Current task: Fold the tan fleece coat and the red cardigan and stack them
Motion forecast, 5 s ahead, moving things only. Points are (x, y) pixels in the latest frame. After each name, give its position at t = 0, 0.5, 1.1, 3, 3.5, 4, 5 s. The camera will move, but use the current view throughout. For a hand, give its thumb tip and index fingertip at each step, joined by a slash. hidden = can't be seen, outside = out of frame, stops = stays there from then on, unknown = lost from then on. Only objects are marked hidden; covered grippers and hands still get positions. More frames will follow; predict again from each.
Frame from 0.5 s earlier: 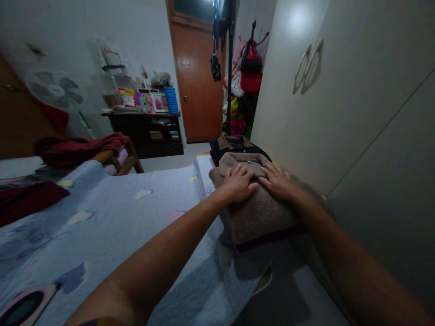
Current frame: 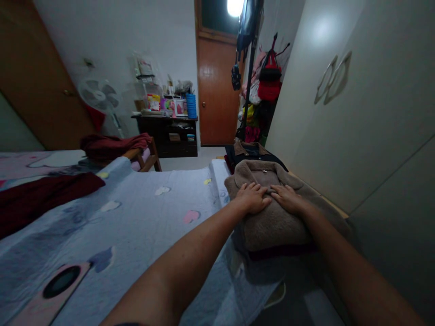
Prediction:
dark red cardigan: (37, 199) (37, 199) (37, 199) hidden outside (51, 246) (93, 251)
left hand: (273, 200)/(270, 190) (226, 233)/(225, 211) (150, 271)/(155, 250) unknown

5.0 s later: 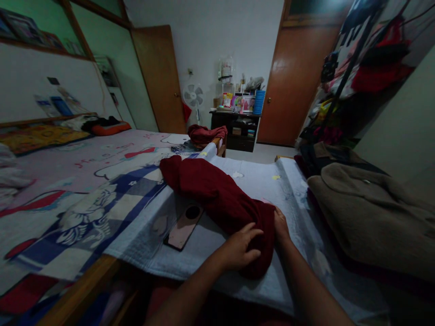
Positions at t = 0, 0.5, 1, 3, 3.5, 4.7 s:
dark red cardigan: (223, 201) (225, 202) (229, 201) (229, 184) (220, 187) (250, 203)
left hand: (256, 251)/(264, 230) (205, 217)/(213, 197) (223, 214)/(227, 211) (234, 159)/(225, 150) (211, 212)/(218, 184) (231, 216)/(235, 212)
right hand: (270, 206)/(264, 201) (268, 211)/(268, 202) (274, 213)/(278, 200) (265, 205)/(268, 203) (234, 205)/(240, 201) (266, 213)/(291, 200)

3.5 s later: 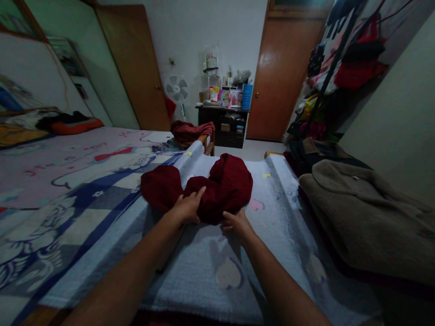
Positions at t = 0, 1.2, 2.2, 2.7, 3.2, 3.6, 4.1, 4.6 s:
dark red cardigan: (207, 192) (240, 208) (247, 208) (253, 209) (247, 211) (244, 211) (247, 197) (247, 193)
left hand: (198, 221)/(205, 188) (220, 224)/(225, 219) unknown
right hand: (223, 212)/(230, 206) (258, 218)/(284, 202) (262, 237)/(264, 206) (292, 233)/(278, 206) (274, 209)/(275, 201) (263, 202)/(260, 191) (279, 155)/(275, 154) (261, 173)/(266, 164)

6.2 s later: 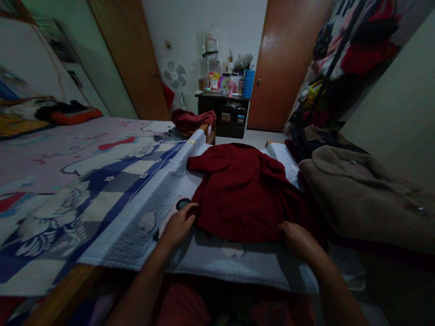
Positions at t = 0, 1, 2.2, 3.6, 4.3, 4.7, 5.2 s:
dark red cardigan: (241, 193) (241, 194) (241, 197) (240, 198) (239, 201) (239, 205) (237, 207)
left hand: (193, 216)/(197, 206) (202, 232)/(219, 217) (232, 241)/(233, 239) (237, 262)/(238, 261) (177, 224)/(189, 215) (170, 234)/(178, 211) (158, 230)/(167, 218)
right hand: (289, 235)/(277, 235) (271, 234)/(255, 226) (251, 239)/(246, 240) (259, 202)/(255, 203) (250, 229)/(247, 229) (240, 270)/(233, 267) (287, 244)/(282, 237)

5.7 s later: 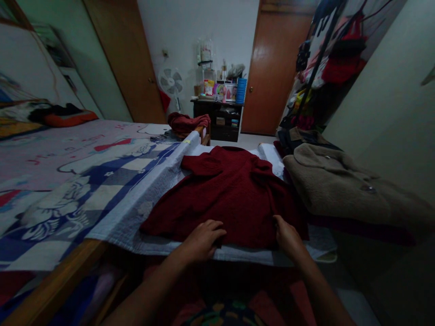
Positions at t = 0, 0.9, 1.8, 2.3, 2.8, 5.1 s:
left hand: (214, 245)/(229, 233) (217, 229)/(222, 230) (221, 243)/(230, 238) (201, 174)/(199, 166) unknown
right hand: (279, 230)/(270, 219) (285, 241)/(274, 223) (250, 211)/(248, 202) (230, 178)/(234, 171) (231, 181)/(234, 176) (253, 154)/(254, 155)

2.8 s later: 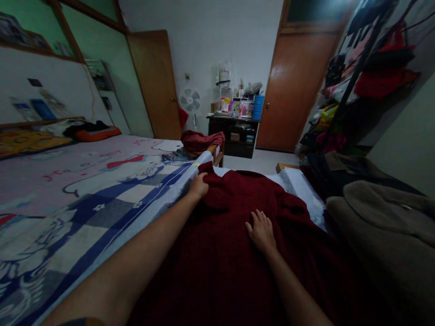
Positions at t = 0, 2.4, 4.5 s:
right hand: (248, 223)/(252, 213) (275, 182)/(276, 184) unknown

